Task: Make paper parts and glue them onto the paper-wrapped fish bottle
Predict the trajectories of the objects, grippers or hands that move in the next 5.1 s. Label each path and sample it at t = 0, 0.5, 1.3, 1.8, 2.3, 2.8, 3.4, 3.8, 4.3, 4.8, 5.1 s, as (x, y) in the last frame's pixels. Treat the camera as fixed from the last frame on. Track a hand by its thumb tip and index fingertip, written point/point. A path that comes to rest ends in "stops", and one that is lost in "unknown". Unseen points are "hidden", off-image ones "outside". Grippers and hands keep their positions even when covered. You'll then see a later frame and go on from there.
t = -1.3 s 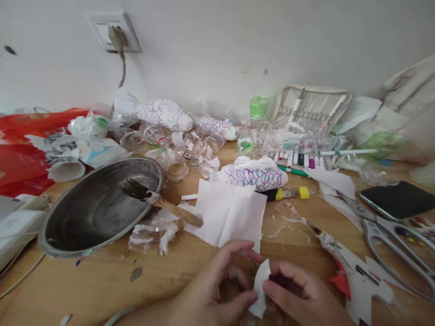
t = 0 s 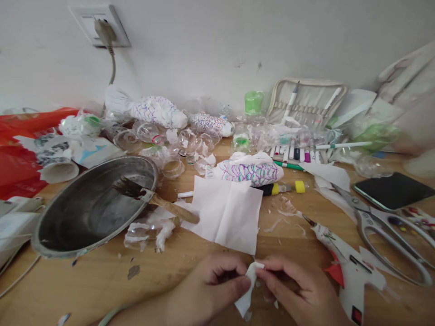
small white tissue piece: (249, 287) (249, 298) (248, 275) (247, 274) (252, 266) (253, 272) (257, 281) (249, 280) (249, 263) (251, 266) (252, 269)
left hand: (256, 278)/(239, 295) (264, 288)/(238, 301) (257, 285)/(248, 279) (258, 281)/(249, 280) (254, 263)/(244, 271) (258, 271)/(242, 274) (255, 275)/(248, 279) (257, 269)/(240, 286) (246, 252)/(238, 269) (255, 265)/(240, 274) (255, 268)/(246, 268)
right hand: (258, 272)/(255, 275) (258, 283)/(254, 294) (258, 267)/(260, 279) (255, 272)/(258, 281) (255, 266)/(253, 267) (251, 270)/(254, 282) (252, 277)/(255, 294) (245, 294)/(247, 296) (249, 281)/(244, 268) (255, 267)/(255, 288) (257, 265)/(259, 288)

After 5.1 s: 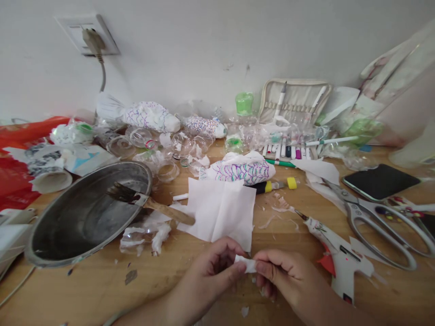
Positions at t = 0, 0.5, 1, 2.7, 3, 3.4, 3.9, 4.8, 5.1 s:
small white tissue piece: (246, 264) (245, 251) (247, 264) (261, 252) (257, 244) (242, 226) (244, 223) (267, 262) (268, 263)
white hot glue gun with red trigger: (343, 257) (343, 257) (343, 257) hidden (347, 227) (293, 208) (312, 209) (302, 203) (302, 202)
left hand: (248, 263)/(241, 264) (242, 251)/(233, 261) (252, 271)/(248, 294) (254, 256)/(262, 251) (252, 245)/(255, 258) (237, 232)/(245, 243) (240, 225)/(242, 242) (258, 268)/(259, 272) (261, 270)/(256, 272)
right hand: (250, 260)/(253, 282) (252, 252)/(249, 256) (246, 262)/(257, 276) unknown

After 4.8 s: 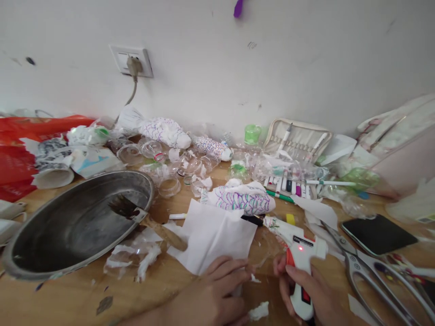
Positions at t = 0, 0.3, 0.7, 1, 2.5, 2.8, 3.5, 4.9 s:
small white tissue piece: (258, 312) (258, 313) (256, 309) (256, 308) (246, 277) (247, 275) (252, 290) (258, 277)
white hot glue gun with red trigger: (299, 246) (299, 245) (302, 247) (305, 247) hidden hidden (338, 300) (338, 300)
left hand: (247, 318)/(248, 323) (250, 321)/(245, 323) (246, 315)/(246, 322) (246, 316)/(248, 322) (241, 278)/(241, 296) (244, 276)/(240, 297) (238, 300)/(240, 315) (240, 282)/(244, 282)
right hand: (283, 259)/(277, 271) (281, 257)/(279, 274) (284, 257)/(283, 278) (287, 258)/(286, 281) unknown

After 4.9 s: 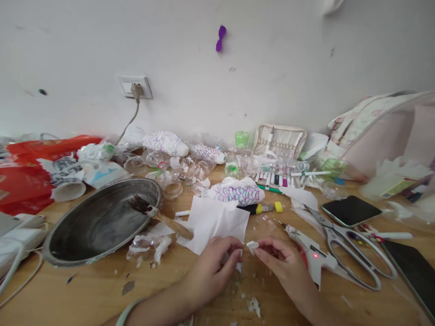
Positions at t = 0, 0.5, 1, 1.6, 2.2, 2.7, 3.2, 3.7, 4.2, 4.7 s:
small white tissue piece: (252, 246) (248, 249) (248, 253) (246, 255) (246, 260) (253, 209) (251, 205) (250, 202) (251, 199) (250, 198)
left hand: (238, 252)/(242, 254) (242, 254)/(239, 246) (241, 260)/(241, 255) (246, 249)/(241, 248) (242, 257)/(245, 263) (243, 214)/(244, 203) (248, 207)/(244, 187) (244, 203)/(240, 187) (243, 201)/(239, 185) (242, 200)/(238, 185)
right hand: (256, 248)/(254, 247) (256, 255)/(247, 246) (253, 253)/(249, 248) (256, 263)/(246, 264) (249, 260)/(250, 264) (257, 206)/(261, 217) (253, 200)/(252, 209) (252, 199)/(250, 206) (252, 195)/(250, 202) (251, 195)/(250, 203)

